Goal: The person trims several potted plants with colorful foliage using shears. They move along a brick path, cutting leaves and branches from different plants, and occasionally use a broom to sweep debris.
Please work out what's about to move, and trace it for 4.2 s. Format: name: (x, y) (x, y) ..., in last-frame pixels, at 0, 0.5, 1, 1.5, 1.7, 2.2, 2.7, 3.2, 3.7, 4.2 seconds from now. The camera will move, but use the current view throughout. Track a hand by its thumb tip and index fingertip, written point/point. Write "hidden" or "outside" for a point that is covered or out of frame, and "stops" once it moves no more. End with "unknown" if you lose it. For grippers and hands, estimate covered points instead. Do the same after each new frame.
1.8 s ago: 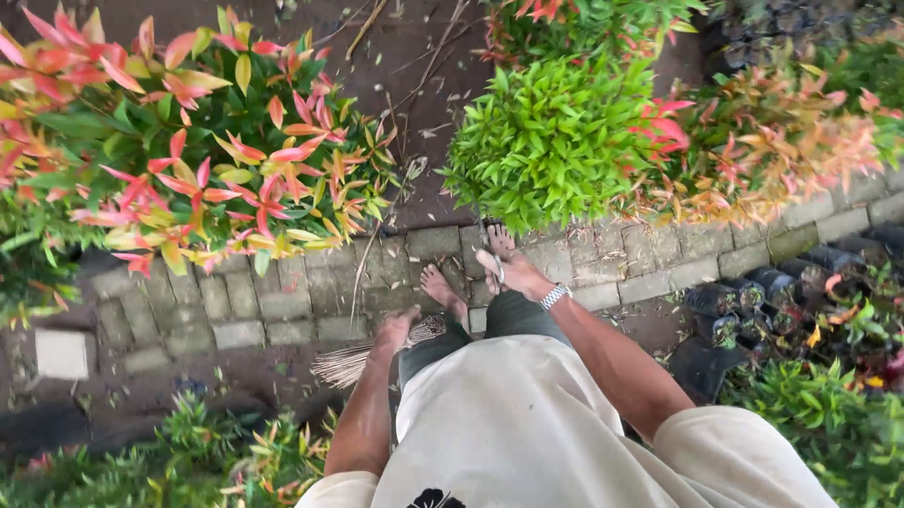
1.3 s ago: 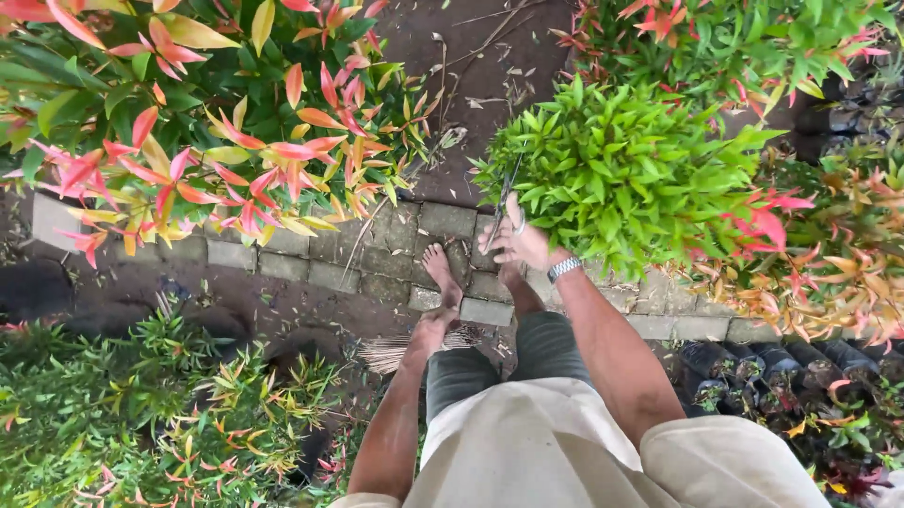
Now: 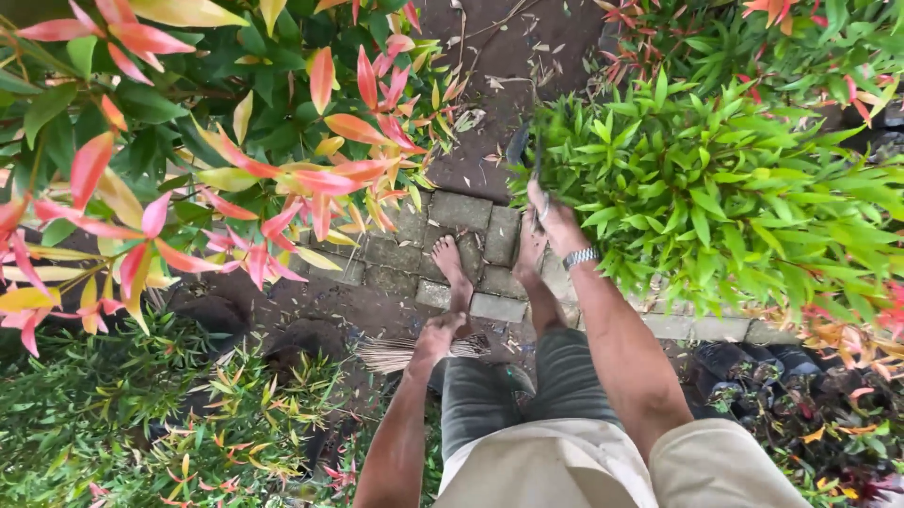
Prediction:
metal garden shears: (537, 172) (547, 247) (531, 201) (544, 246) (535, 232) (551, 296) (652, 315) (636, 316) (684, 328) (753, 348)
short stick broom: (410, 351) (432, 335) (437, 345) (440, 341) (444, 346) (436, 363) (452, 359) (448, 361) (444, 330) (459, 245)
left hand: (472, 313)/(466, 324) (488, 305)/(486, 313) (495, 314)/(490, 327) (496, 322)/(496, 323) (499, 318)/(501, 329) (494, 326)/(487, 340) (513, 317)/(499, 312) (516, 316)/(507, 318) (528, 302)/(510, 299) (530, 248)/(510, 247)
right hand: (530, 184)/(526, 210) (546, 251)/(532, 287) (529, 209)/(528, 232) (537, 259)/(539, 291) (525, 226)/(527, 260) (540, 292)/(555, 314) (669, 355)/(674, 370) (647, 336)/(642, 332) (686, 407)/(693, 382) (694, 380)/(724, 390)

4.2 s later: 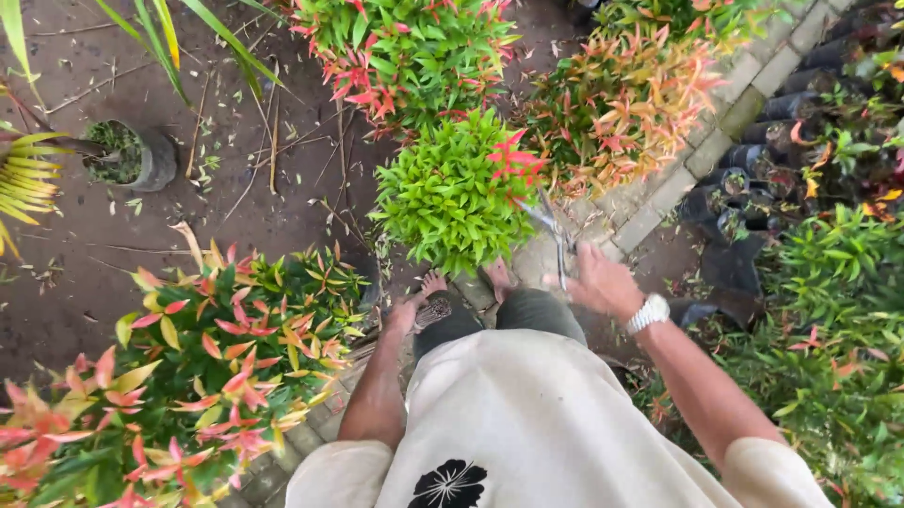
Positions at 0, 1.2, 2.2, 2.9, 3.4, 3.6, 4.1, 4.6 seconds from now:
metal garden shears: (557, 233) (535, 138) (481, 125) (484, 133) (443, 154) (437, 158) (492, 229) (447, 225)
short stick broom: (395, 332) (449, 348) (443, 341) (442, 350) (461, 358) (460, 357) (465, 366) (463, 372)
left hand: (431, 295)/(428, 303) (476, 289)/(466, 299) (456, 290)/(446, 303) (453, 288)/(456, 300) (454, 298)/(461, 304) (451, 299)/(459, 302) (458, 307)/(464, 312) (466, 308)/(462, 320)
right hand: (545, 279)/(577, 264) (563, 163)/(569, 156) (504, 142)/(515, 122) (544, 140)/(528, 102) (480, 139)/(476, 109) (477, 134)/(481, 120) (508, 228)/(531, 257) (464, 219)/(472, 264)

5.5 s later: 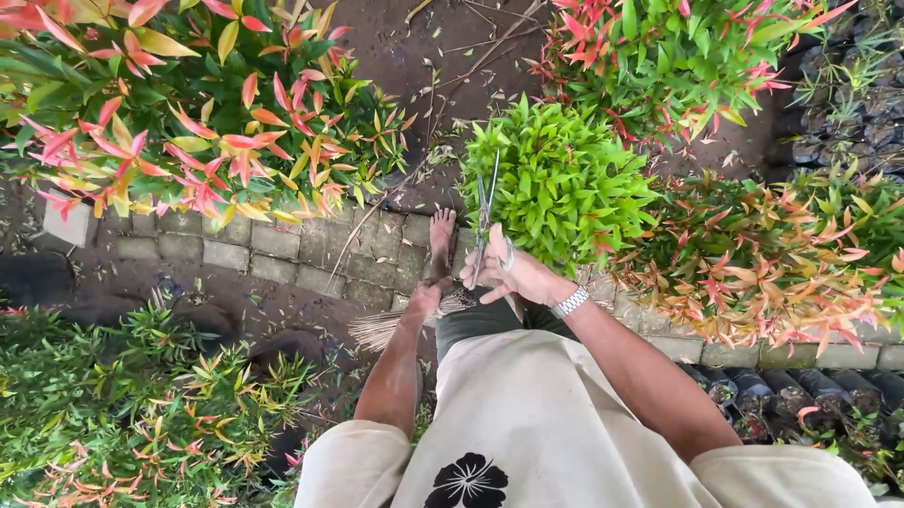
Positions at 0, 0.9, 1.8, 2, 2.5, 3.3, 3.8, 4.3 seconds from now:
metal garden shears: (483, 223) (496, 185) (472, 181) (465, 186) (493, 172) (522, 153) (523, 155) (462, 157)
short stick broom: (395, 325) (387, 313) (374, 310) (372, 308) (350, 290) (336, 230) (346, 224) (343, 231)
left hand: (459, 283)/(449, 287) (450, 275)/(442, 277) (433, 273)/(428, 278) (432, 267)/(428, 273) (414, 261)/(409, 270) (400, 232)/(396, 240) (405, 228)/(399, 239) (398, 232)/(393, 243)
right hand: (496, 224)/(465, 267) (505, 185)/(470, 213) (475, 184)/(450, 213) (459, 205)/(447, 226) (513, 183)/(440, 191) (506, 157)/(477, 168) (534, 174)/(468, 152) (456, 162)/(408, 180)

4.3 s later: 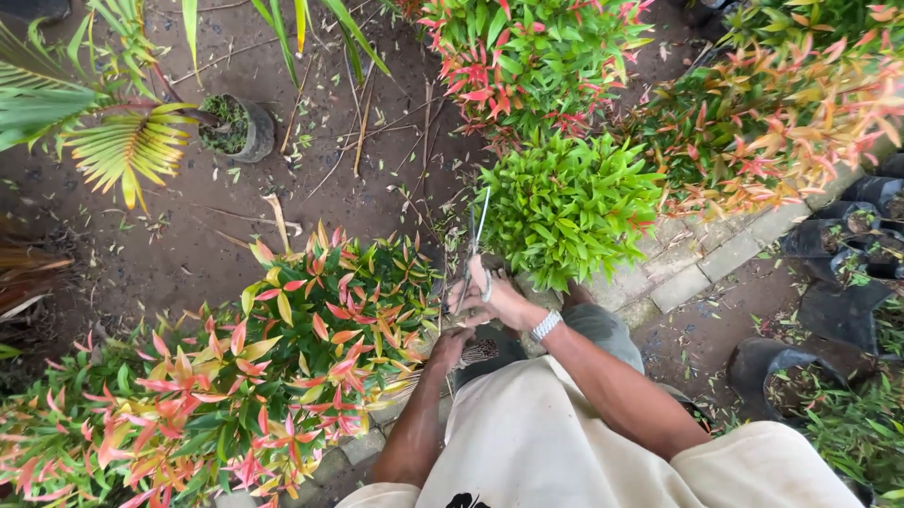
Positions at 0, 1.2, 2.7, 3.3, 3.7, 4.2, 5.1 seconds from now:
metal garden shears: (475, 247) (637, 307) (682, 208) (673, 226) (665, 203) (686, 277) (595, 324)
short stick broom: (435, 363) (468, 343) (486, 352) (525, 337) (538, 339) (546, 331) (445, 325)
left hand: (474, 330)/(476, 340) (491, 314)/(486, 323) (524, 321)/(518, 333) (561, 311)/(556, 317) (572, 310)/(568, 318) (562, 308)/(563, 315) (459, 293)/(471, 296)
right hand: (475, 256)/(452, 293) (597, 336)/(629, 336) (698, 264)/(703, 259) (684, 275)/(691, 270) (671, 236)/(674, 239) (666, 303)/(678, 309) (571, 321)/(566, 339)

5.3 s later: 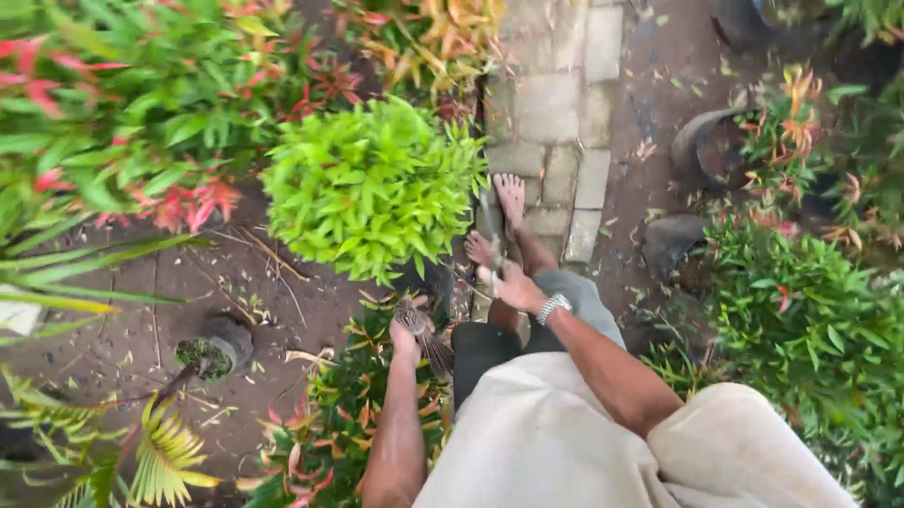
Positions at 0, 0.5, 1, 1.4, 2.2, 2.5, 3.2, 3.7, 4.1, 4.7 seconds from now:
metal garden shears: (496, 260) (476, 217) (455, 240) (485, 214) (492, 120) (465, 107) (443, 100) (528, 100) (435, 55) (451, 74)
short stick broom: (428, 341) (432, 340) (436, 334) (440, 336) (478, 281) (527, 278) (545, 268) (557, 245) (547, 265) (573, 261)
left hand: (407, 311)/(425, 305) (417, 299)/(435, 299) (411, 299)/(428, 296) (424, 302)/(434, 292) (499, 248)/(510, 247) (513, 245)/(531, 248) (508, 244)/(522, 239) (522, 196)/(535, 202) (524, 188)/(535, 192) (527, 184)/(541, 200)
right hand: (476, 276)/(495, 265) (469, 240)/(476, 243) (486, 257)/(469, 249) (476, 231)/(488, 240) (490, 127)/(517, 139) (474, 121)/(491, 123) (449, 115)/(474, 124) (558, 109)/(572, 118) (456, 62)/(491, 85) (442, 91)/(490, 97)

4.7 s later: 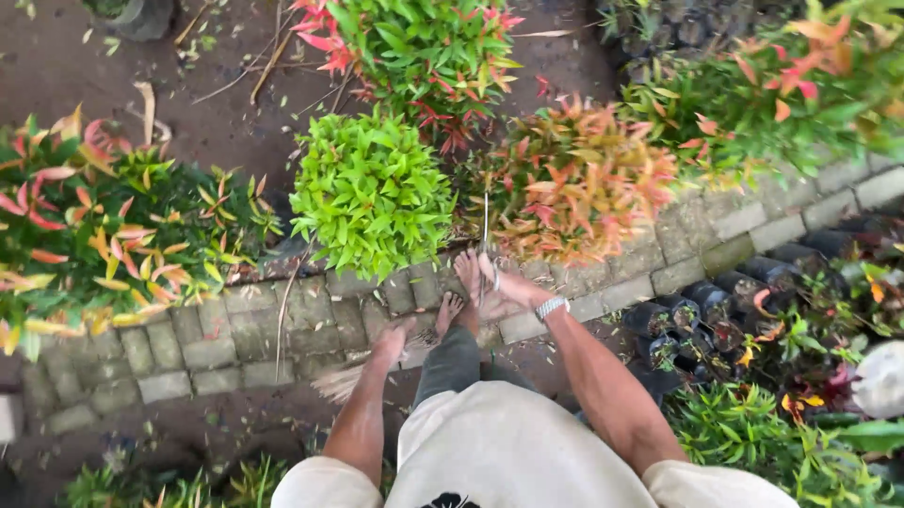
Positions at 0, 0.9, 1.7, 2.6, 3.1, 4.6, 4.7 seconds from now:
metal garden shears: (484, 246) (502, 255) (462, 222) (451, 230) (482, 266) (450, 298) (473, 299)
short stick broom: (364, 371) (418, 398) (525, 416) (529, 383) (521, 403) (501, 396) (494, 401)
left hand: (418, 314)/(408, 326) (445, 328)/(437, 334) (498, 350)/(503, 349) (502, 340)/(516, 335) (492, 347)/(504, 345) (481, 352)/(490, 348) (478, 353)/(487, 347)
right hand: (471, 247)/(475, 273) (532, 281)/(542, 282) (472, 236)/(485, 211) (465, 225)/(474, 223) (479, 281)/(519, 266) (458, 311)/(468, 303) (482, 321)/(469, 291)

